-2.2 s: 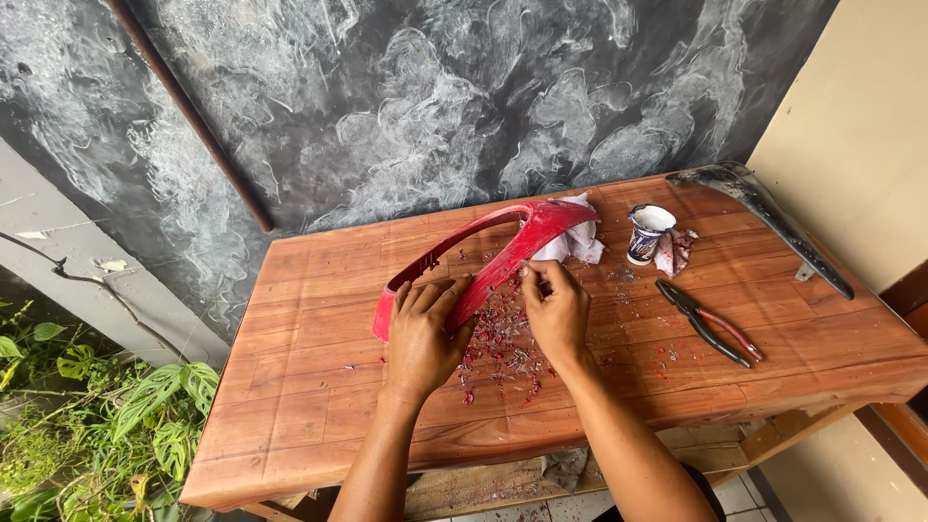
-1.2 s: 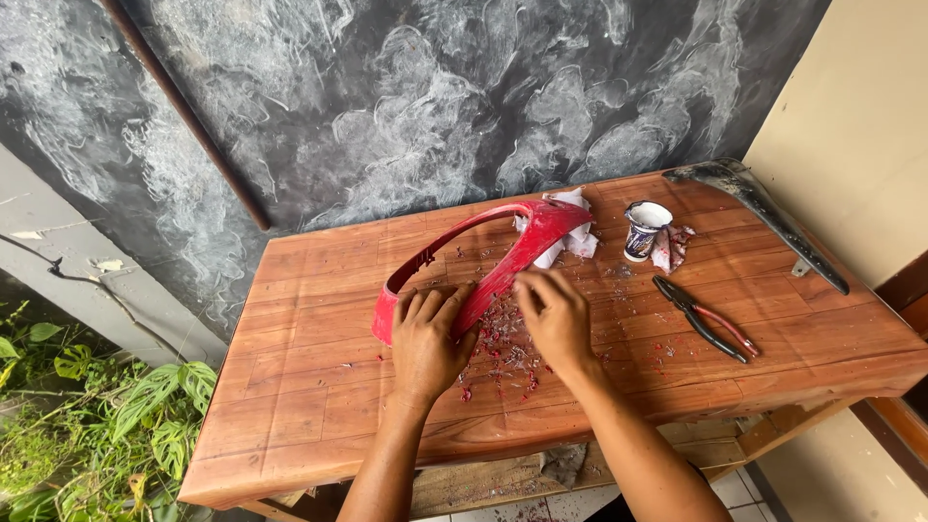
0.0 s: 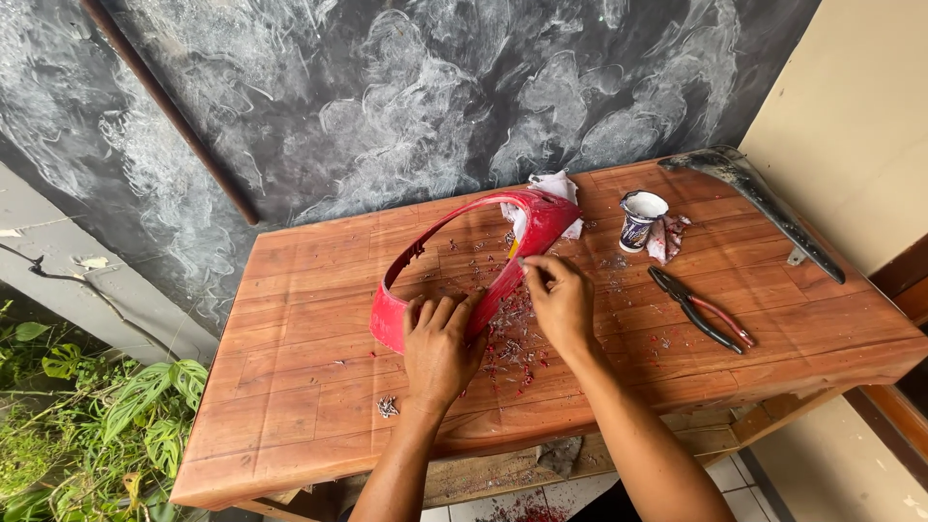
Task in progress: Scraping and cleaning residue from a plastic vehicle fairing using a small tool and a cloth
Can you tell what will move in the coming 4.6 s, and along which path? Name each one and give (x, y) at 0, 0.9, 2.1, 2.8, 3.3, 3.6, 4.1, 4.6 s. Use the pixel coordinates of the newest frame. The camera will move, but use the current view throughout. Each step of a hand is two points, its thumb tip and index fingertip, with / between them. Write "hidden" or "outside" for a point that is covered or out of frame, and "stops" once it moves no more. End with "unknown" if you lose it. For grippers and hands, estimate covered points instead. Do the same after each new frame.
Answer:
red plastic fairing: (512, 271) (514, 270) (507, 269) (507, 266) (506, 267) (507, 265) (506, 293) (506, 290)
orange utility knife: hidden hidden hidden hidden hidden hidden (631, 345) (547, 328)
left hand: (481, 333)/(478, 299) (483, 332)/(477, 299) (480, 328)/(474, 291) (478, 330)/(472, 291) (475, 330)/(470, 292) (473, 330)/(469, 293) (457, 355)/(453, 320) (477, 337)/(467, 313)
right hand: (529, 272)/(523, 262) (507, 289)/(500, 282) (524, 269)/(518, 261) (503, 296)/(494, 287) (525, 271)/(519, 263) (506, 284)/(500, 277) (544, 319)/(538, 319) (549, 298)/(549, 306)

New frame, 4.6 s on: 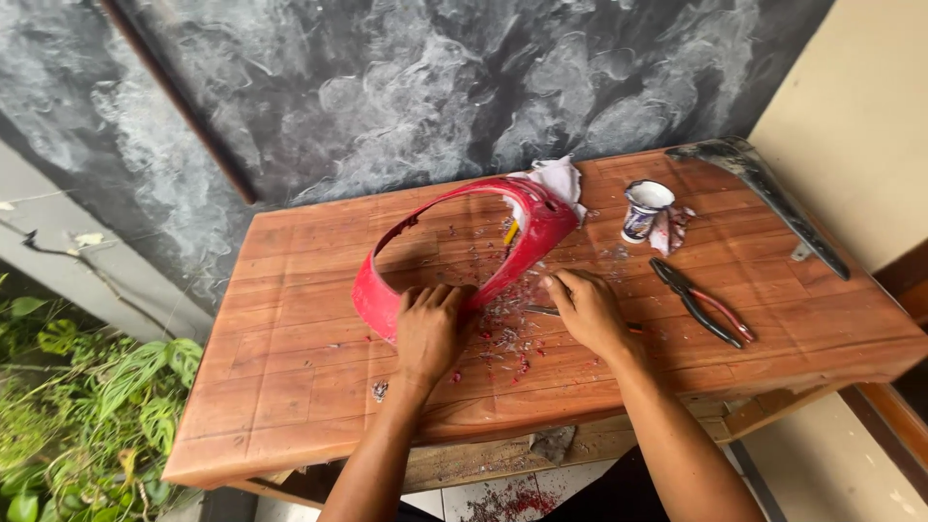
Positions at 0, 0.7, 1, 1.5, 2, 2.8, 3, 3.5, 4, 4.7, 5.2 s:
red plastic fairing: (506, 273) (508, 256) (489, 251) (461, 243) (450, 249) stops
orange utility knife: (548, 310) (578, 300) stops
white cloth: (557, 183) (557, 183) (557, 183) (555, 180) (571, 216) (581, 235) stops
yellow toothbrush: (510, 233) (510, 233) (510, 233) (510, 233) (510, 233) (539, 233) (539, 237) (555, 228) (551, 203) (552, 186) (562, 218)
left hand: (476, 319)/(466, 295) (478, 302)/(476, 273) (460, 295)/(460, 264) (437, 290)/(435, 257) (428, 288)/(425, 261) (431, 299)/(426, 270) stops
right hand: (550, 282)/(549, 290) (589, 313)/(586, 303) (584, 310)/(580, 303) (512, 248)/(509, 216) (580, 263)/(586, 274) (547, 249)/(550, 234) (556, 242)/(553, 233) (552, 240)/(554, 211) (560, 218)/(548, 207) (552, 195)/(555, 199) (559, 179)/(551, 195)

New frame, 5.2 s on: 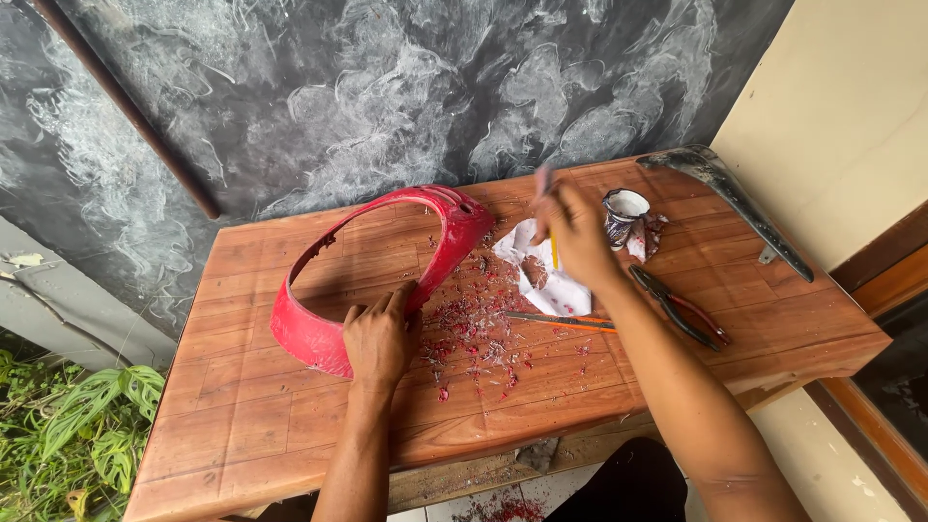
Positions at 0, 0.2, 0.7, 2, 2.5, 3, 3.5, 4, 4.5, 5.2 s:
red plastic fairing: (436, 268) (435, 267) (440, 265) (442, 268) (448, 270) (446, 285) (444, 288) (434, 263) stops
yellow toothbrush: (551, 232) (522, 246) (641, 171) (658, 180) (657, 177) (667, 193) (629, 252) (476, 272) (469, 267) (470, 279)
left hand: (415, 316)/(412, 285) (414, 318)/(410, 282) (415, 324)/(398, 290) (412, 318)/(396, 306) (433, 312)/(413, 296) (404, 385)/(390, 304) (420, 370)/(403, 297) (437, 350)/(398, 275) (436, 353)/(395, 280) (431, 354)/(393, 280)
right hand: (545, 192)/(537, 208) (519, 260)/(512, 249) (653, 176)/(660, 168) (680, 176)/(674, 175) (685, 181)/(678, 174) (698, 196)/(686, 190) (629, 237)/(618, 225) (503, 283)/(487, 274) (491, 276)/(476, 273) (496, 291)/(483, 288)

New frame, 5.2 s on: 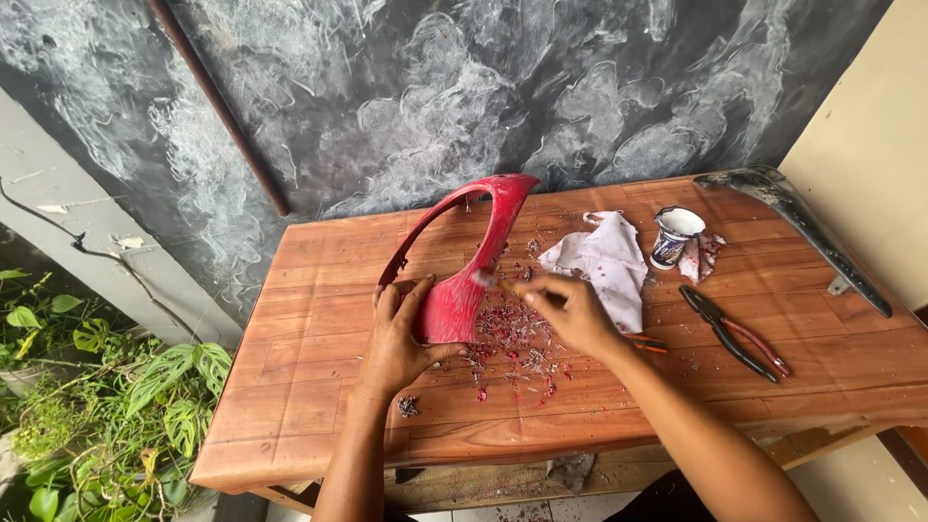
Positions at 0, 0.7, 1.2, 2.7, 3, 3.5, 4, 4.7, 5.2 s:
red plastic fairing: (471, 270) (478, 280) (477, 277) (499, 302) stops
yellow toothbrush: (506, 284) (486, 312) (502, 315) (492, 323) (478, 312) (477, 343) (495, 342) (498, 337) (500, 304)
left hand: (464, 353)/(433, 280) (465, 355)/(439, 285) (460, 348)/(439, 280) (439, 367)/(439, 302) (441, 365)/(430, 296) (438, 362)/(430, 297) (439, 360)/(435, 298) stops
right hand: (531, 297)/(518, 293) (511, 321)/(500, 316) (526, 319)/(517, 316) (525, 328)/(514, 326) (510, 319)/(500, 315) (508, 345)/(498, 343) (525, 345)/(516, 342) (525, 337)/(518, 336) (525, 315)/(515, 309)

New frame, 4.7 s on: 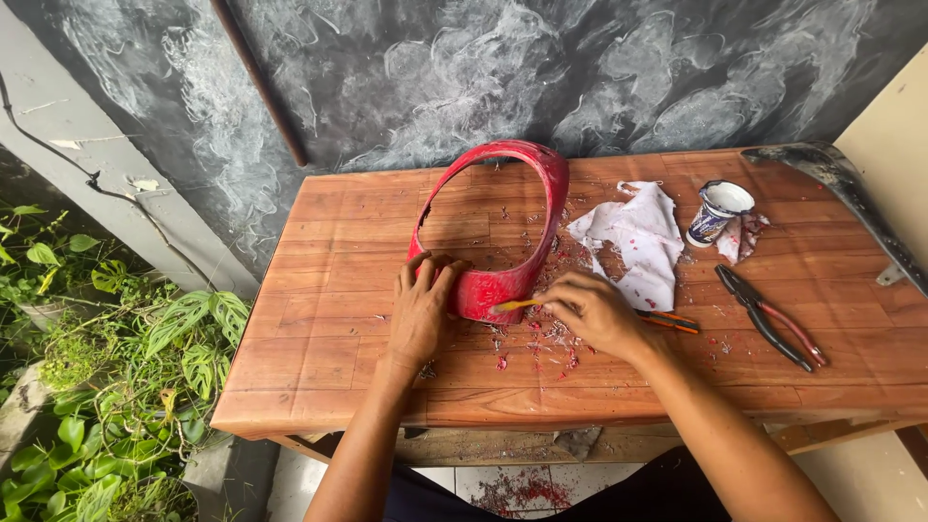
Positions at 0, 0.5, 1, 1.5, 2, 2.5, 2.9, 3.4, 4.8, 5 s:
red plastic fairing: (526, 270) (526, 267) (527, 264) (530, 259) (516, 250) (503, 235) (498, 235) (501, 229) (512, 233) (511, 233)
yellow toothbrush: (522, 303) (528, 270) (563, 240) (542, 274) (505, 292) (504, 284) (536, 229) (539, 222) (561, 204) (569, 185)
left hand: (463, 326)/(465, 263) (464, 320)/(464, 260) (463, 318)/(462, 263) (462, 325)/(464, 263) (471, 314)/(457, 251) (459, 294)/(443, 246) stops
right hand: (551, 305)/(544, 303) (554, 282)/(544, 275) (589, 253)/(580, 250) (568, 290)/(557, 288) (535, 301)/(524, 296) (536, 295)/(526, 288) (556, 246)/(547, 241) (560, 237)/(550, 236) (575, 224)/(565, 217) (575, 209)/(567, 203)

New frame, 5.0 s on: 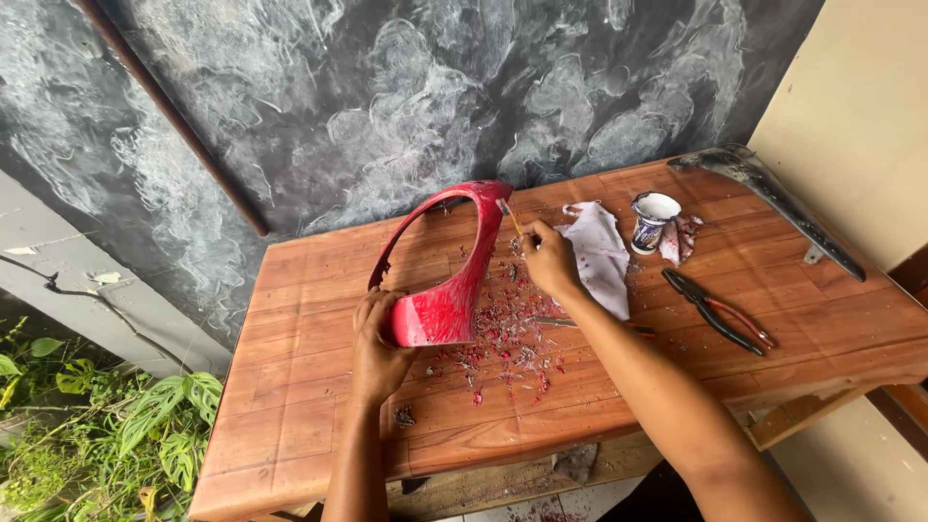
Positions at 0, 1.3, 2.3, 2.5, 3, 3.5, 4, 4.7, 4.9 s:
red plastic fairing: (467, 276) (466, 285) (478, 294) (479, 293) (486, 296) (471, 291) (465, 287) (465, 292) (474, 301)
yellow toothbrush: (515, 222) (479, 332) (488, 342) (489, 340) (474, 342) (493, 317) (489, 321) (489, 304) (509, 274)
left hand: (424, 342)/(407, 298) (426, 344)/(405, 300) (445, 367)/(419, 306) (451, 363)/(423, 303) (449, 368)/(428, 307) (435, 358)/(410, 304) (433, 358)/(404, 304) (430, 363)/(405, 307) (421, 372)/(407, 319)
right hand: (524, 243)/(517, 238) (508, 336)/(500, 333) (520, 348)/(510, 343) (522, 349)/(510, 343) (505, 348)/(497, 345) (519, 324)/(512, 322) (516, 324)/(510, 323) (514, 313)/(506, 314) (529, 288)/(522, 283)

